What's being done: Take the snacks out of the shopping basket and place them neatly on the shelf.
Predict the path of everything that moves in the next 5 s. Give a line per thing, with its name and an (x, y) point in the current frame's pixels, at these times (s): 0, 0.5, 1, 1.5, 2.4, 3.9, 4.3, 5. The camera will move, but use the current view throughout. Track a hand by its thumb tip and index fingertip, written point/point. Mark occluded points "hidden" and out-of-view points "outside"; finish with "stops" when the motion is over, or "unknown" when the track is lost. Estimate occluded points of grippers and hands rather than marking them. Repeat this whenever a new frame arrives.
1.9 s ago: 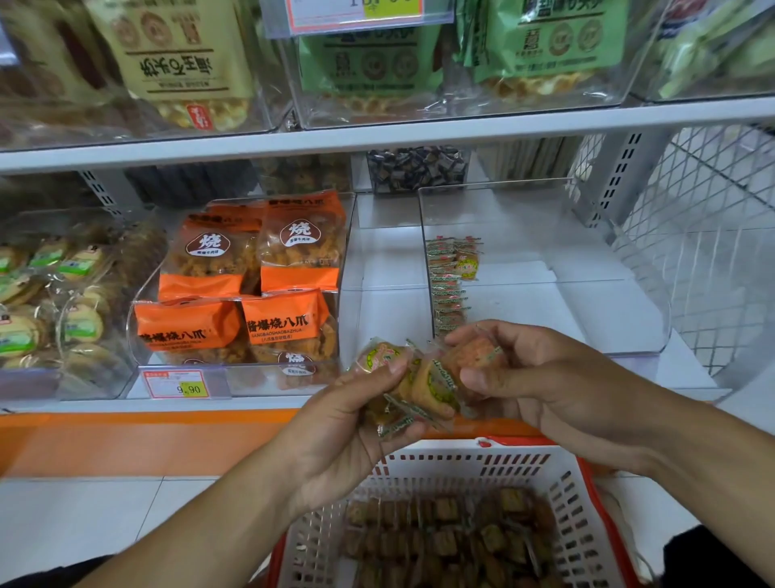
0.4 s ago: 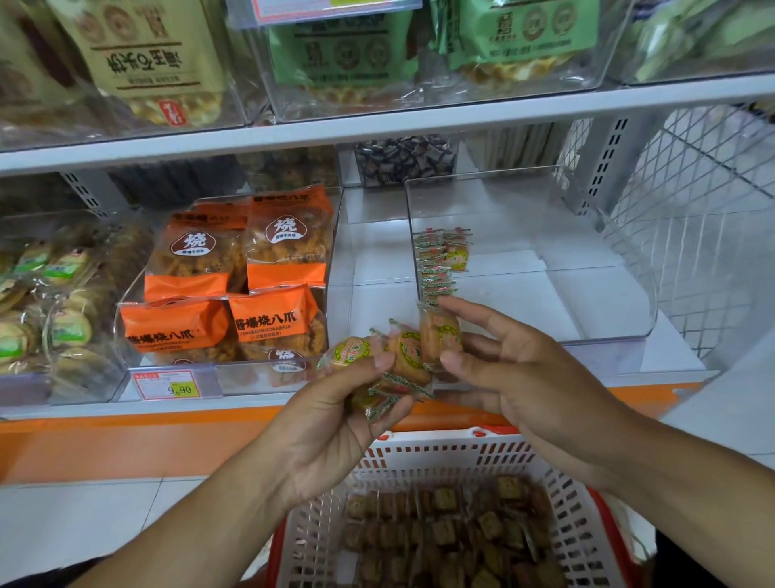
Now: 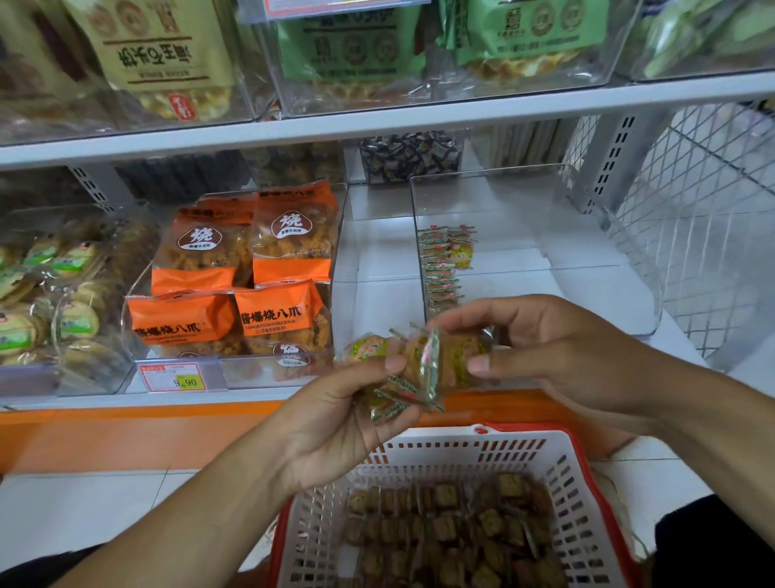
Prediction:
bunch of small wrapped brown snacks: (458, 359) (458, 382) (501, 251) (469, 257) (462, 252) hidden hidden hidden
bunch of small wrapped brown snacks: (381, 376) (392, 378) (431, 294) (428, 283) (393, 279) (402, 265) (410, 284) (398, 281)
left hand: (413, 391)/(428, 356) (419, 339)/(434, 354) (458, 271)/(454, 271) (455, 265)/(459, 259) (428, 264)/(413, 246) (397, 242)/(404, 227) (400, 257)/(416, 262) (442, 305)/(427, 256)
right hand: (468, 377)/(432, 336) (482, 409)/(426, 340) (499, 273)/(491, 246) (462, 282)/(469, 256) (431, 213)/(426, 216) (431, 269)/(416, 262) (438, 299)/(416, 253) (423, 287)/(412, 270)

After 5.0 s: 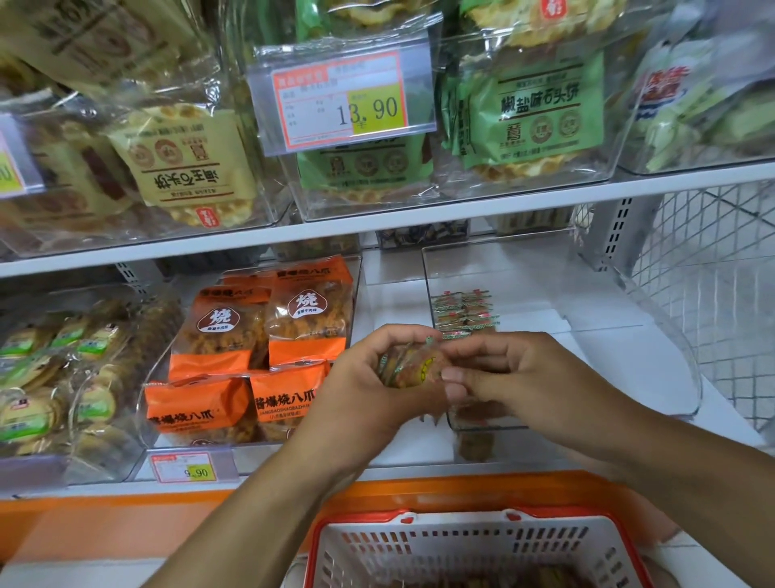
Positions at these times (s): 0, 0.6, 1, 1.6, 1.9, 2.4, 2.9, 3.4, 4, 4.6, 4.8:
bunch of small wrapped brown snacks: (415, 369) (460, 361) (496, 348) (488, 347) (490, 353) (490, 353) (490, 353) (490, 353) (490, 353) (490, 353) hidden
bunch of small wrapped brown snacks: hidden hidden hidden hidden hidden hidden hidden hidden outside (473, 464) (457, 395)
bunch of small wrapped brown snacks: hidden hidden hidden hidden hidden hidden hidden hidden outside (425, 501) (399, 439)
left hand: (463, 399)/(443, 343) (492, 395)/(464, 315) (513, 436)/(503, 343) (504, 441)/(466, 336) (495, 450)/(471, 348) outside outside outside outside (441, 485)/(480, 468) (419, 428)/(444, 406)
right hand: (442, 376)/(429, 356) (471, 380)/(441, 350) (507, 370)/(495, 337) (485, 359)/(503, 313) (511, 335)/(499, 293) outside outside outside outside (458, 465)/(450, 424) (450, 394)/(429, 366)

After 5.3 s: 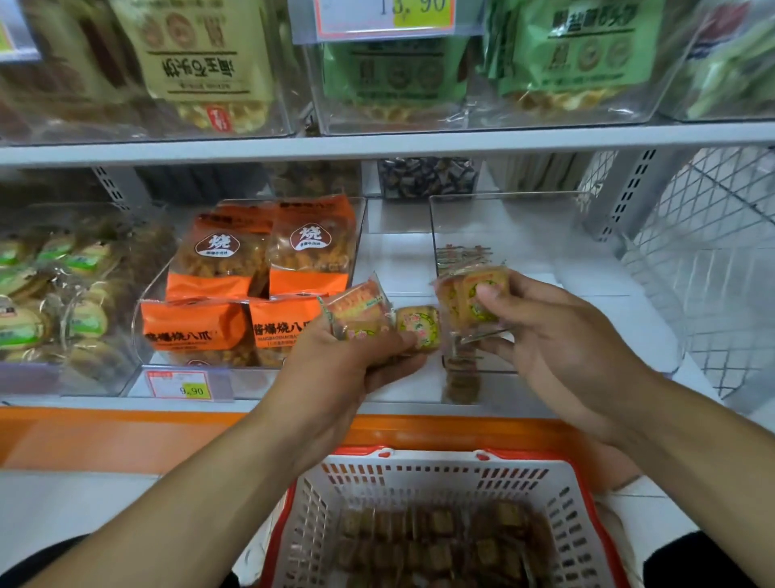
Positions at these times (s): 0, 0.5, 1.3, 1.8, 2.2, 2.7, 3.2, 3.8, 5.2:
bunch of small wrapped brown snacks: (472, 299) (466, 346) (532, 310) (494, 330) (491, 336) (508, 335) hidden hidden hidden
bunch of small wrapped brown snacks: (378, 318) (380, 329) (411, 330) (435, 339) (436, 339) (438, 331) (457, 324) (458, 333) (492, 342)
left hand: (412, 338)/(403, 315) (423, 360)/(415, 332) (451, 350)/(439, 332) (474, 353)/(459, 329) (472, 353)/(465, 341) (467, 326)/(479, 329) (421, 317)/(454, 328) (455, 361)/(444, 307) (489, 396)/(472, 318)
right hand: (483, 296)/(454, 283) (466, 351)/(443, 327) (532, 342)/(521, 298) (514, 338)/(499, 296) (505, 344)/(505, 288) (452, 372)/(439, 290) (469, 324)/(459, 299) (477, 337)/(455, 313) (504, 356)/(508, 329)

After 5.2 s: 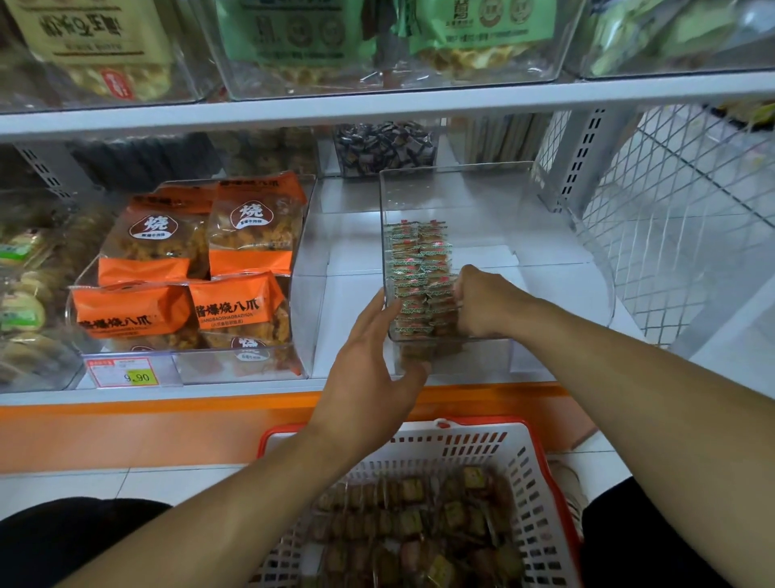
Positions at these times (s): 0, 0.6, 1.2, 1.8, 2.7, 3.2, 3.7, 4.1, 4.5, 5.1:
bunch of small wrapped brown snacks: hidden hidden hidden hidden (429, 452) (427, 335) (451, 342) (398, 340) (397, 337) (495, 284)
small wrapped brown snack: hidden hidden hidden hidden hidden hidden (395, 404) (381, 378) (384, 378) (393, 370)
bunch of small wrapped brown snacks: hidden hidden hidden hidden (365, 485) (352, 393) (358, 425) (353, 404) (353, 402) (366, 400)
left hand: (430, 362)/(413, 287) (372, 380)/(359, 381) outside/(433, 544) outside/(457, 583) (402, 475)/(421, 465) (388, 358)/(406, 336) (404, 374)/(412, 377) (373, 350)/(401, 354) (374, 351)/(400, 347) (386, 353)/(382, 327)
right hand: (455, 325)/(459, 300) (423, 324)/(438, 326) (478, 574)/(470, 545) outside/(466, 565) (430, 466)/(398, 452) (426, 372)/(411, 316) (424, 364)/(423, 324) (416, 370)/(390, 341) (407, 369)/(405, 318) (482, 307)/(481, 272)

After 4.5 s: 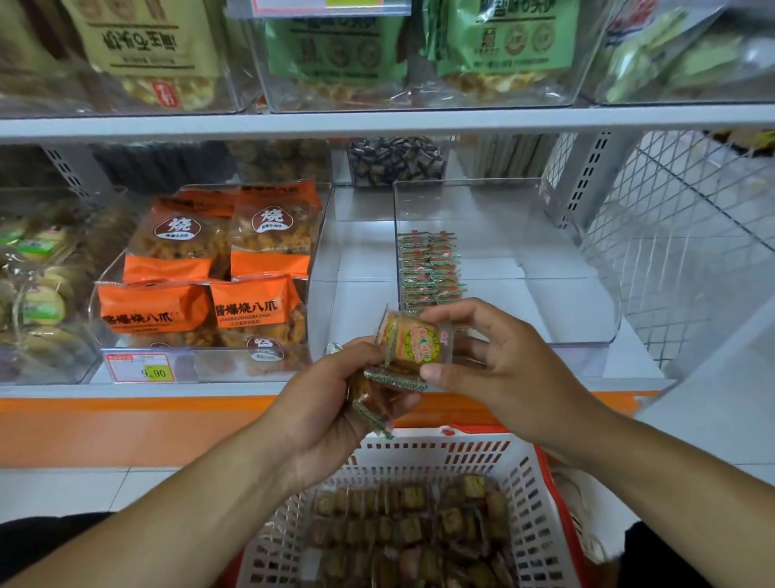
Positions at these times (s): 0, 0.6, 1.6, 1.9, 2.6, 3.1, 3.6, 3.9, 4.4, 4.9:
bunch of small wrapped brown snacks: (414, 341) (507, 294) (453, 325) hidden hidden hidden hidden hidden hidden hidden
small wrapped brown snack: (400, 379) (406, 373) (423, 360) (418, 339) (477, 308) (462, 324) (458, 318) (479, 299) (458, 333) (463, 343)
bunch of small wrapped brown snacks: (369, 401) (380, 401) (396, 385) (398, 380) (406, 401) (406, 405) (408, 406) (412, 410) stops
left hand: (391, 353)/(416, 350) (401, 356)/(396, 331) (419, 344)/(397, 310) (414, 330)/(406, 292) (433, 369)/(398, 310) (437, 370)/(412, 319) (436, 370)/(412, 317) (444, 383)/(420, 322) stops
right hand: (422, 371)/(422, 322) (493, 316)/(494, 281) (458, 297)/(473, 294) (415, 364)/(417, 325) (471, 320)/(475, 308) (486, 317)/(472, 312) (463, 322)/(469, 306) (468, 310)/(463, 297) (460, 332)/(448, 324) (466, 337)/(476, 339)

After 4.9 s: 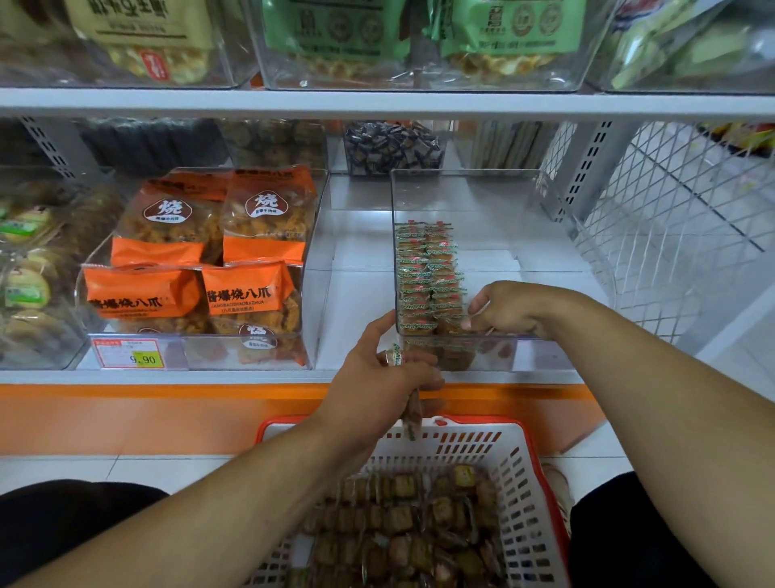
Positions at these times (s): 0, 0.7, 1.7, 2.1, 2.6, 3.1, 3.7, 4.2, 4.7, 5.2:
bunch of small wrapped brown snacks: (409, 402) (370, 351) (414, 284) (393, 296) (395, 306) (439, 286) (474, 248) (467, 242) stops
left hand: (442, 377)/(416, 306) (370, 289)/(391, 314) (341, 285)/(349, 302) (343, 307)/(356, 285) (370, 281)/(373, 284) (419, 260)/(413, 247) (478, 376)/(471, 317) (473, 365)/(475, 317) (473, 366)/(477, 317) (454, 371)/(460, 366)
right hand: (461, 328)/(471, 330) (375, 370)/(377, 314) (418, 270)/(410, 248) (416, 284)/(411, 266) (409, 312)/(400, 278) (452, 307)/(441, 288) (471, 259)/(477, 253) (482, 243)/(488, 221) (481, 241)/(489, 227) (490, 222)/(469, 210)

